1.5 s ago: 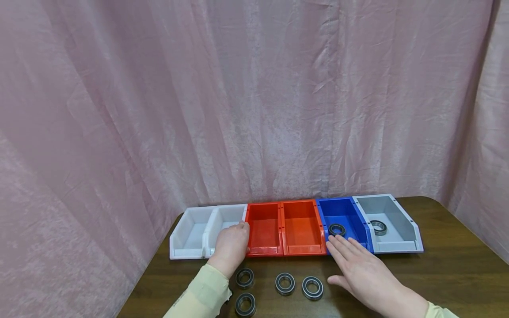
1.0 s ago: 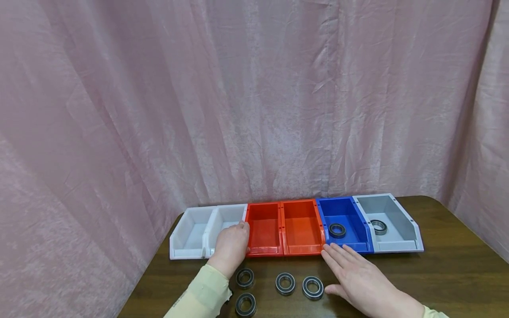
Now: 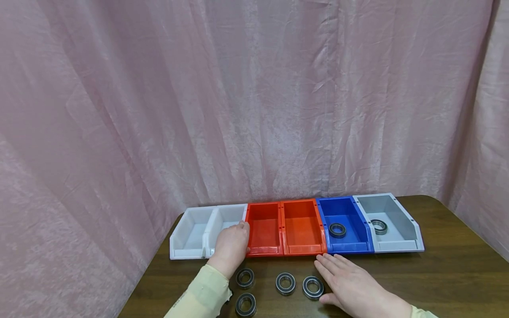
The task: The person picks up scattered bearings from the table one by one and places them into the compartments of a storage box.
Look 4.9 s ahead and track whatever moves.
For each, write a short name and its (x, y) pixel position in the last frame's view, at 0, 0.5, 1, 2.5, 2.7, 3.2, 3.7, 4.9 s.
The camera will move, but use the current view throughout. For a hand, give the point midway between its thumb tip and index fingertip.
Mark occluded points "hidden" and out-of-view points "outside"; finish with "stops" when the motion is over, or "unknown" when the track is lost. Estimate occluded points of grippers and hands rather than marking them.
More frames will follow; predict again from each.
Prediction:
metal ball bearing: (313, 287) (313, 287) (313, 287) (313, 287) (313, 287) (313, 288) (313, 287) (313, 260)
right hand: (311, 281) (310, 283) (307, 285) (305, 287) (305, 287) (305, 287) (304, 288) (307, 260)

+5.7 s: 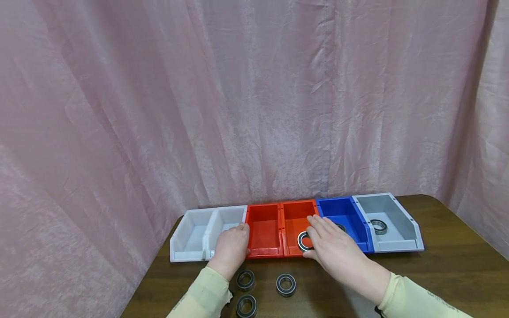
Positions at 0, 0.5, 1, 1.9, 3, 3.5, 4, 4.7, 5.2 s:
metal ball bearing: (307, 241) (305, 234) (303, 228) (302, 224) (303, 226) (301, 228) (300, 230) stops
right hand: (302, 241) (300, 235) (300, 228) (299, 224) (299, 226) (296, 228) (295, 230) (296, 233) (297, 235)

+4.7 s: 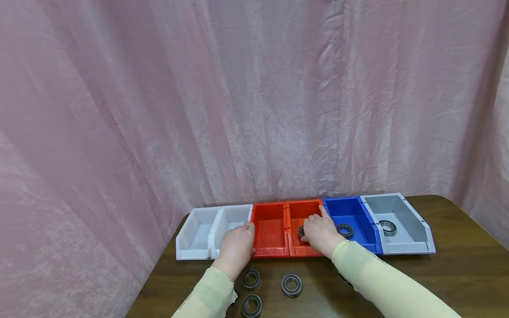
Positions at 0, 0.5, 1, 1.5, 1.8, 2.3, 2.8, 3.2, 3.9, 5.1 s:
left hand: (251, 238) (251, 238) (253, 237) (256, 237) (256, 237) (256, 235) (256, 235) (256, 235) (256, 234) (276, 249)
right hand: (302, 233) (303, 235) (305, 237) (307, 234) (305, 227) (310, 227) (318, 232) (321, 236) (325, 236) (327, 233)

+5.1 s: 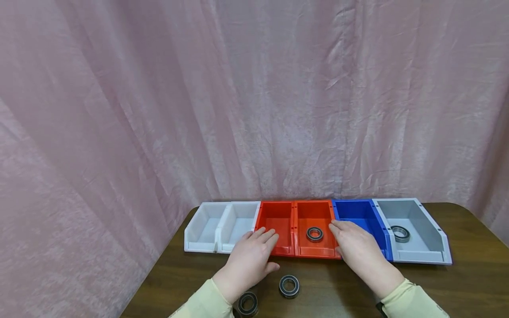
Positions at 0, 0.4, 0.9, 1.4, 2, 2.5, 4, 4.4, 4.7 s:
left hand: (276, 250) (285, 270) (288, 281) (289, 288) stops

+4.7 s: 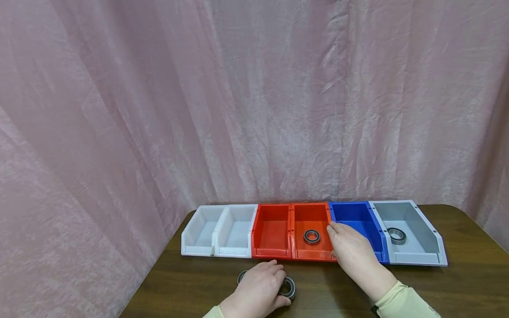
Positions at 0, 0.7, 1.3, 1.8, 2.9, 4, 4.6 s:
metal ball bearing: (285, 287) (280, 273) (276, 260) (272, 250) (269, 234) (271, 227) (272, 229)
left hand: (285, 290) (278, 275) (273, 262) (270, 252) (268, 234) (269, 227) (271, 230)

